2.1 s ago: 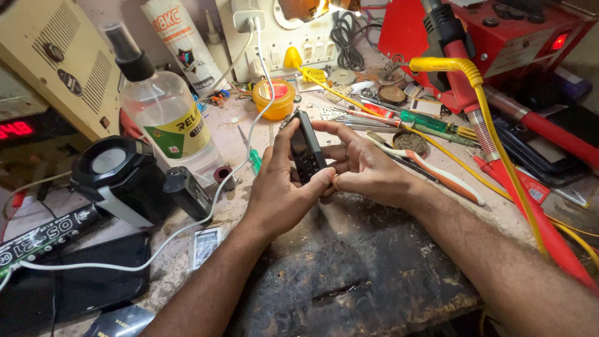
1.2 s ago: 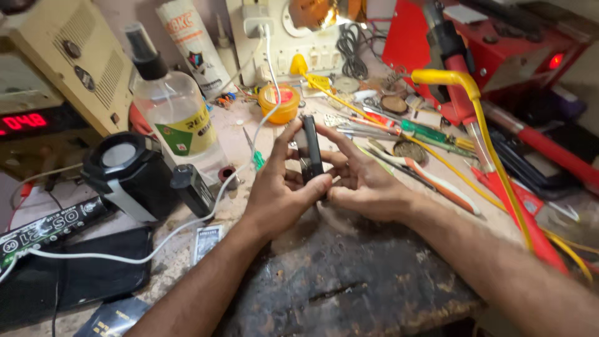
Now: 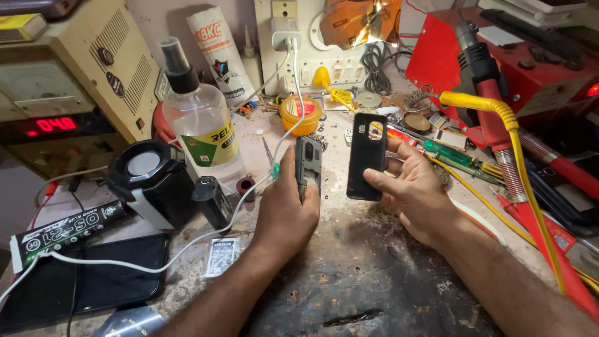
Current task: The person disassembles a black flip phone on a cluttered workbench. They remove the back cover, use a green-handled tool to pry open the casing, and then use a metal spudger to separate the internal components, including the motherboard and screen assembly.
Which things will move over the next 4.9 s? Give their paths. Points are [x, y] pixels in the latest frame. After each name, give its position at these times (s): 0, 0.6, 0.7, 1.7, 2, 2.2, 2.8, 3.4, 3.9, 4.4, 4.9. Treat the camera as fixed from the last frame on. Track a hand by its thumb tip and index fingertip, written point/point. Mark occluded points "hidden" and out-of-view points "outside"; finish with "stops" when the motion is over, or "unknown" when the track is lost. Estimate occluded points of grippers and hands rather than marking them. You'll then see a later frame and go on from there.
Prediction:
black keypad phone: [309, 168] [334, 212] [326, 217] [326, 217] [326, 217] [326, 217] [326, 217] [326, 217] [326, 217] [326, 217] [328, 207]
black phone back cover: [367, 157] [367, 167] [367, 168] [367, 137] [311, 158] [311, 159] [305, 172] [307, 172] [311, 171] [373, 127] [345, 159]
left hand: [310, 190]/[288, 147] [344, 189]/[340, 202] [343, 186]/[343, 201] [342, 187]/[331, 180] [327, 174]/[332, 168] [324, 174]/[329, 170] [333, 178]/[339, 182] [339, 182]/[343, 182] [348, 195]/[343, 180] [351, 198]/[310, 164] [345, 229]/[306, 177]
right hand: [369, 172]/[370, 143] [369, 170]/[365, 157] [369, 169]/[363, 161] [372, 164]/[388, 131] [349, 191]/[346, 168] [365, 175]/[357, 157] [367, 181]/[365, 155] [371, 180]/[367, 150] [369, 187]/[368, 159] [405, 146]/[418, 131] [361, 180]/[368, 168]

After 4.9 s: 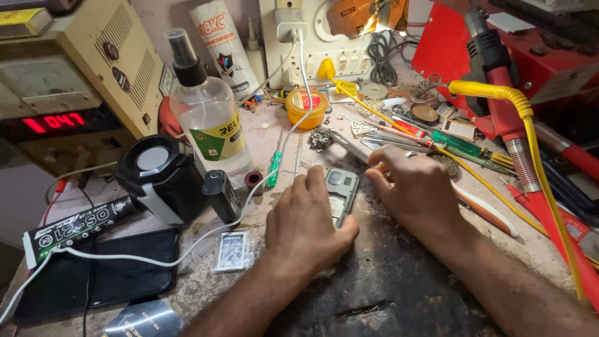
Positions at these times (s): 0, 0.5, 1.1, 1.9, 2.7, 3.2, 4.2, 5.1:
black keypad phone: [339, 198] [317, 168] [320, 176] [327, 171] [348, 219] [338, 222] [333, 205] [335, 206]
light green precision screwdriver: [387, 158] [387, 158] [387, 158] [387, 158] [387, 158] [397, 159] [401, 156] [371, 163]
left hand: [352, 222]/[312, 170] [341, 186]/[297, 147] [324, 172]/[312, 161] [316, 168]/[325, 154] [349, 244]/[333, 174] [352, 258]/[306, 198] [351, 246]/[332, 195] [353, 239]/[338, 190]
right hand: [368, 172]/[375, 160] [384, 172]/[372, 166] [367, 163]/[366, 154] [362, 199]/[352, 169] [417, 142]/[416, 136] [405, 169]/[403, 155] [398, 170]/[434, 125] [363, 182]/[380, 139]

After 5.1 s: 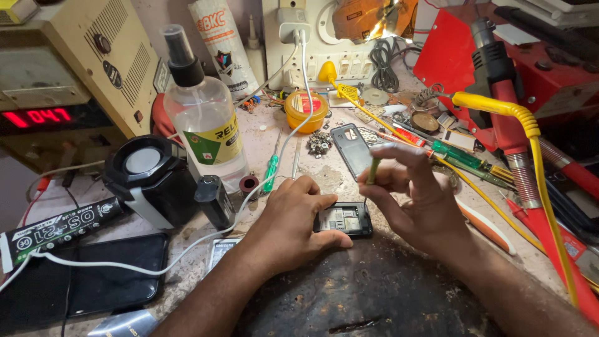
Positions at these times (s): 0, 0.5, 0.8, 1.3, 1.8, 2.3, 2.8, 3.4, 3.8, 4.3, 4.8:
light green precision screwdriver: [373, 174] [387, 169] [398, 165] [394, 171] [384, 171] [384, 171] [384, 168] [390, 174] [383, 184] [382, 190] [378, 183]
left hand: [350, 250]/[336, 199] [350, 248]/[336, 199] [349, 248]/[333, 201] [350, 249]/[332, 201] [349, 246]/[331, 198] [349, 246]/[332, 199] [349, 245]/[333, 198] [346, 238]/[329, 193] stops
right hand: [363, 192]/[383, 150] [379, 186]/[405, 140] [391, 182]/[425, 139] [381, 191]/[417, 149] [383, 190]/[403, 152] [384, 191]/[403, 149] [378, 195]/[403, 146] [386, 189]/[411, 143] [378, 204]/[395, 159] [364, 215]/[396, 163] [380, 203]/[389, 159]

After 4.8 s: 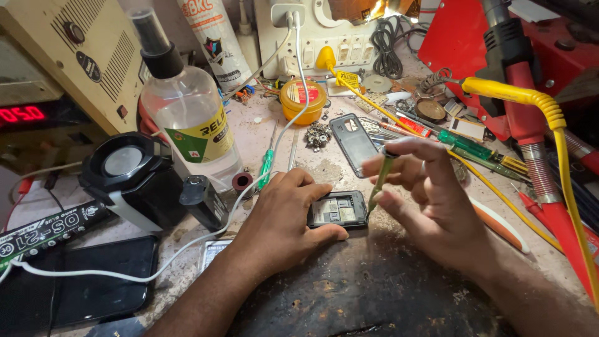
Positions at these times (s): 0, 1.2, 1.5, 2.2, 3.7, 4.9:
black keypad phone: [331, 210] [329, 210] [332, 207] [329, 211] [346, 219] [357, 213]
light green precision screwdriver: [380, 182] [393, 164] [369, 144] [354, 190] [366, 176] [392, 163]
left hand: [345, 240]/[327, 188] [330, 240]/[325, 189] [331, 243]/[324, 187] [333, 247]/[326, 188] [335, 252]/[328, 199] [345, 236]/[335, 169]
right hand: [383, 202]/[393, 155] [392, 177]/[420, 123] [361, 162]/[397, 109] [356, 208]/[370, 158] [355, 194]/[386, 150] [371, 182]/[420, 131]

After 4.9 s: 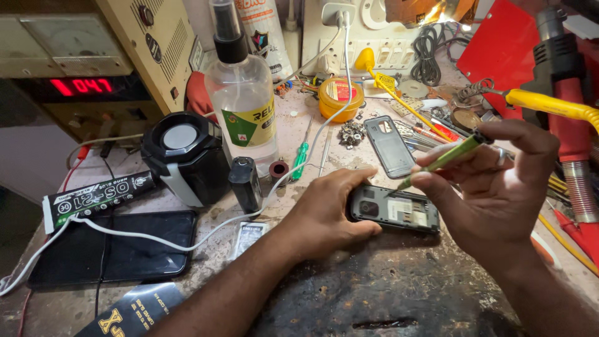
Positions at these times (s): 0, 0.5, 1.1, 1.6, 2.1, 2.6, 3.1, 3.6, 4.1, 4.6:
light green precision screwdriver: [440, 163] [402, 163] [394, 160] [376, 162] [380, 155] [385, 160] [380, 159] [387, 157] [397, 173] [392, 189]
left hand: [379, 231]/[376, 165] [381, 240]/[363, 156] [387, 236]/[366, 155] [385, 234]/[367, 158] [385, 234]/[364, 162] [385, 232]/[365, 162] [383, 233]/[363, 162] [384, 231]/[366, 160] [378, 227]/[359, 158] [383, 227]/[368, 185]
right hand: [415, 180]/[475, 134] [395, 175]/[438, 138] [369, 174]/[417, 133] [373, 181]/[393, 141] [378, 166]/[397, 122] [381, 169]/[404, 126] [374, 174]/[394, 126] [380, 169]/[408, 117] [389, 190]/[423, 142] [370, 209]/[409, 167]

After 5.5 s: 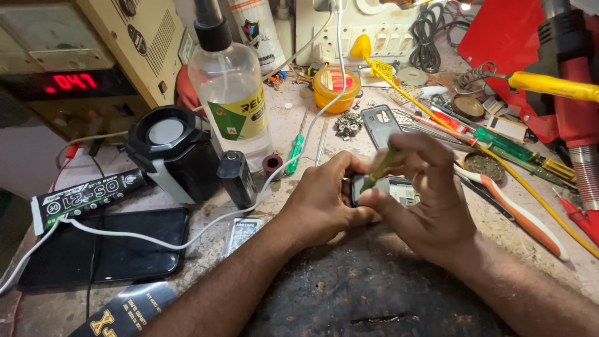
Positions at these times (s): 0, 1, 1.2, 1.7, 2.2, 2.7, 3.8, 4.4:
black keypad phone: [388, 192] [390, 192] [389, 192] [390, 192] [388, 193] [403, 215] [389, 205] [388, 202]
light green precision screwdriver: [378, 171] [377, 169] [378, 169] [379, 169] [375, 170] [450, 118] [431, 141] [440, 161]
left hand: [381, 216]/[368, 175] [378, 221]/[368, 170] [373, 223]/[357, 173] [372, 225]/[359, 178] [375, 222]/[358, 176] [369, 233]/[363, 195] [392, 234]/[367, 178] [381, 227]/[373, 179]
right hand: [366, 197]/[395, 142] [367, 202]/[398, 143] [380, 193]/[397, 137] [374, 196]/[396, 135] [371, 205]/[392, 140] [441, 138]/[489, 65] [436, 143]/[418, 125] [425, 171]/[430, 147]

